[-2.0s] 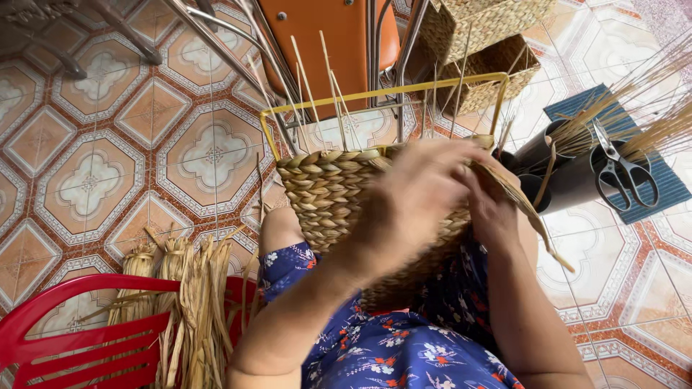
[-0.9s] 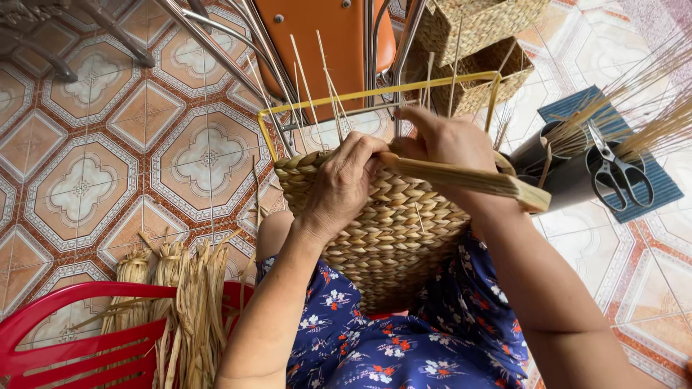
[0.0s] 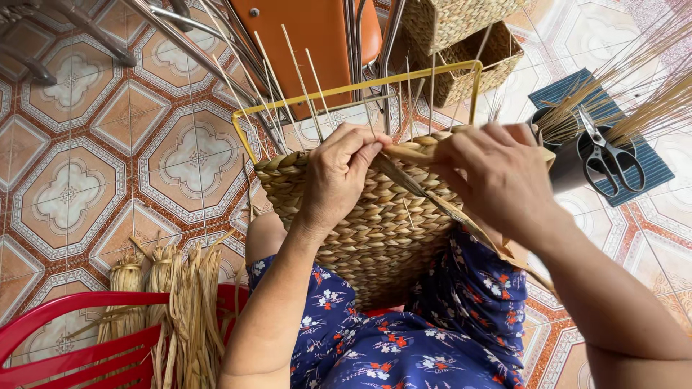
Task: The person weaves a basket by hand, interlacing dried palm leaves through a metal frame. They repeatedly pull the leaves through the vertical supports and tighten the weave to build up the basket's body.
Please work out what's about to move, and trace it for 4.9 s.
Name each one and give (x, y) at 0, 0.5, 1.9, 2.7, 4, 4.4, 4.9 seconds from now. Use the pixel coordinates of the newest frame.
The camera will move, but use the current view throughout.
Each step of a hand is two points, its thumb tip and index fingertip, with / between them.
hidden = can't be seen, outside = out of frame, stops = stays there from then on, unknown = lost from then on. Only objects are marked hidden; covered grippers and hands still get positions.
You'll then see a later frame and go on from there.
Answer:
long tapered dried leaf strand: (427, 158) (482, 157) (487, 128) (501, 142) (450, 145) (469, 144) (477, 95)
short dried leaf strand: (454, 213) (418, 186) (456, 189) (427, 168) (459, 174) (437, 168) (441, 146)
left hand: (383, 143)/(389, 141) (387, 149)/(389, 144) (405, 152)/(406, 143) (407, 155)/(406, 142) (418, 143)/(423, 134) (419, 154)/(409, 135) (427, 134)/(422, 133)
right hand: (437, 157)/(450, 149) (426, 198)/(432, 186) (453, 152)/(460, 131) (450, 181)/(451, 165) (469, 147)/(488, 143) (457, 173)/(474, 161) (454, 149)/(449, 134)

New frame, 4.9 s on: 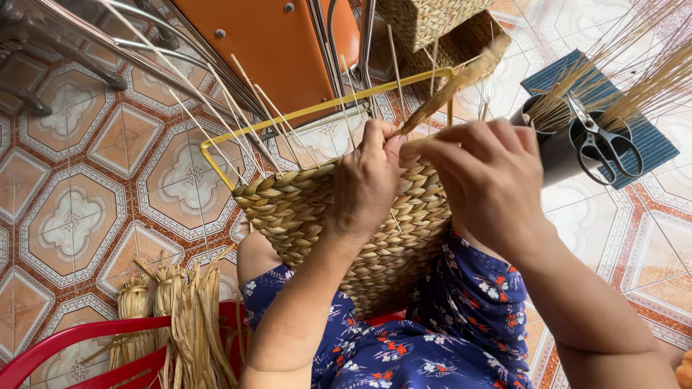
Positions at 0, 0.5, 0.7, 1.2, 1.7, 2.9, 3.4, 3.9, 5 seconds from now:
long tapered dried leaf strand: (449, 92) (463, 120) (448, 149) (450, 139) (474, 132) (539, 108) (463, 135) (435, 150) (451, 165)
short dried leaf strand: (416, 148) (441, 199) (430, 183) (432, 178) hidden (467, 188) (468, 187) (457, 80) (491, 167)
left hand: (402, 137)/(397, 136) (407, 136)/(402, 138) (415, 144)/(417, 135) (402, 143)/(394, 125) (432, 146)/(429, 131) (432, 139)/(438, 125) (421, 140)/(416, 122) (438, 149)/(431, 141) (463, 130)/(459, 111)
right hand: (427, 152)/(419, 138) (449, 151)/(430, 147) (451, 164)/(446, 132) (462, 138)/(477, 128) (479, 144)/(480, 135) (478, 145)/(482, 109) (475, 146)/(485, 131) (433, 119)/(434, 112) (507, 136)/(505, 102)

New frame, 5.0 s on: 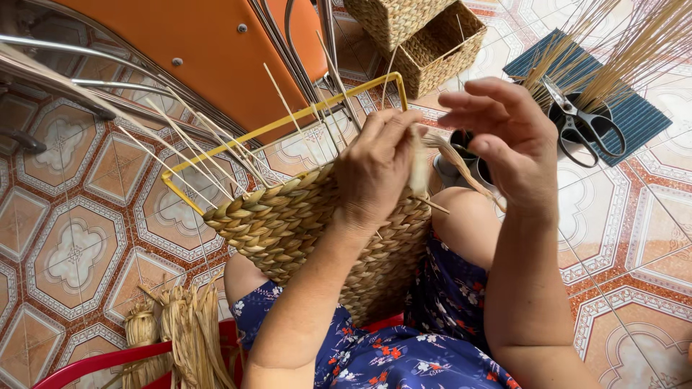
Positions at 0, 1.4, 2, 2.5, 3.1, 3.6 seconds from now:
long tapered dried leaf strand: (418, 168) (406, 174) (391, 141) (371, 222) (377, 247) (379, 241)
short dried leaf strand: (460, 164) (318, 50) (471, 138) (448, 164) (389, 138) (355, 154)
left hand: (425, 130)/(419, 112) (394, 119)/(376, 123) (405, 168)/(399, 169) (366, 251)/(378, 250) (381, 136)/(380, 124) (341, 167)/(334, 161)
right hand: (466, 135)/(461, 99) (405, 140)/(393, 115) (407, 137)/(407, 109) (421, 141)/(410, 117) (398, 122)/(391, 114) (387, 134)/(382, 121)

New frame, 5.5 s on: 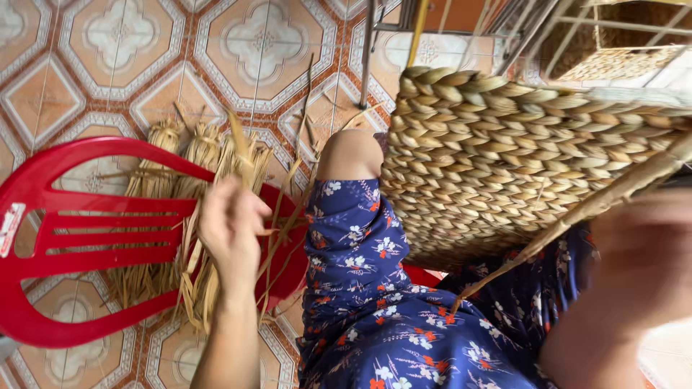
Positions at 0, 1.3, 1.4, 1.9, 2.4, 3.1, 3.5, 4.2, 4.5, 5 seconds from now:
woven basket with yellow metal frame: (503, 168) (513, 159) (550, 158) (527, 154) (531, 152) (531, 161) (531, 160) (533, 158) (516, 158) (543, 162)
long tapered dried leaf strand: (573, 216) (573, 196) (581, 196) (597, 188) (573, 244) (665, 83) (508, 7) (505, 27) (476, 78) (439, 76)
short dried leaf strand: (627, 108) hidden hidden hidden (672, 56) (672, 56) (672, 56) hidden hidden hidden
wide pale dried leaf strand: (242, 151) outside (532, 140) (484, 108) (517, 109) (463, 136) (425, 144) (575, 126) (600, 116) (613, 63)
left hand: (247, 195)/(246, 182) outside outside (671, 94)/(683, 70) (637, 175)/outside (655, 80)/(637, 89) outside (594, 87)/(619, 40) (611, 146)/(650, 63) (608, 83)/(621, 49)
right hand: (632, 257)/(605, 220) outside outside (689, 120)/outside outside (672, 75)/(679, 66) (677, 66)/outside (649, 75)/(659, 57) (664, 61)/(679, 61) (629, 81)/(646, 59)

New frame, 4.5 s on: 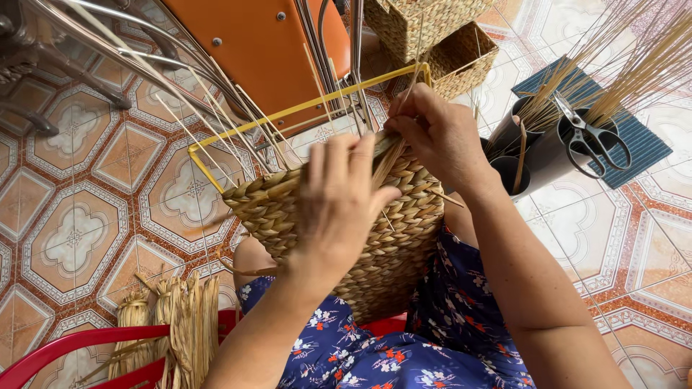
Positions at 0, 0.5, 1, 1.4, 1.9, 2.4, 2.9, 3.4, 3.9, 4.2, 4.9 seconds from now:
long tapered dried leaf strand: (270, 192) (221, 218) (246, 214) (377, 173) (374, 174) (370, 170) (369, 173) (367, 177) (373, 170) (363, 161) (372, 156)
wide pale dried leaf strand: (384, 168) (349, 145) (315, 171) (307, 144) (313, 144) (308, 146) (290, 128) (324, 188) (330, 173) (345, 198) (321, 167)
left hand: (389, 192)/(365, 139) (350, 160)/(339, 141) (361, 176)/(346, 151) (369, 194)/(365, 182) (359, 201)/(357, 187) (357, 180)/(358, 168) (359, 149)/(352, 135) (357, 138)/(346, 138) (370, 121)/(353, 127) (353, 136)/(353, 119) (369, 128)/(339, 107)
right hand: (397, 119)/(403, 116) (374, 146)/(372, 130) (386, 128)/(393, 115) (385, 124)/(390, 110) (387, 116)/(397, 109) (392, 114)/(400, 107) (381, 122)/(395, 114) (387, 125)/(395, 115) (388, 124)/(398, 110) (389, 126)/(386, 113) (387, 120)/(395, 101)

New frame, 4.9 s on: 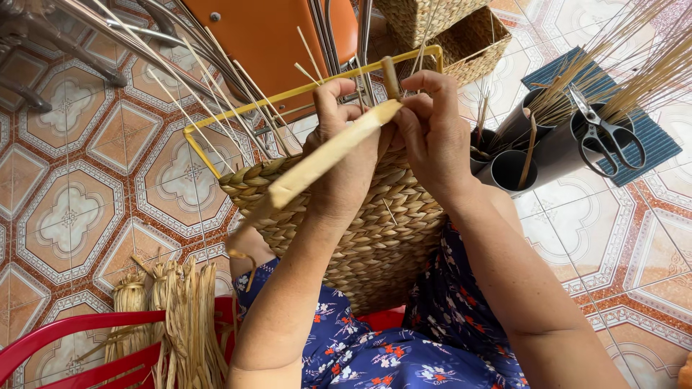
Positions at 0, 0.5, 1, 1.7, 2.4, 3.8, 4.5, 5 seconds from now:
long tapered dried leaf strand: (384, 146) (358, 203) (367, 177) (375, 160) (380, 149) (369, 170) (362, 193) (362, 193)
wide pale dried leaf strand: (330, 155) (286, 95) (332, 86) (317, 83) (359, 125) (394, 161) (482, 83) (462, 94)
left hand: (382, 116)/(352, 92) (367, 118)/(353, 99) (360, 116)/(353, 81) (362, 119)/(349, 90) (361, 127)/(350, 117) (347, 121)/(347, 117) (328, 142)/(329, 133) (336, 185)/(320, 156)
right hand: (401, 108)/(412, 88) (389, 104)/(394, 99) (385, 121)/(380, 117) (384, 92)/(385, 77) (397, 88)/(405, 75) (390, 95)/(404, 87) (513, 73)/(486, 69) (557, 64)/(507, 61)

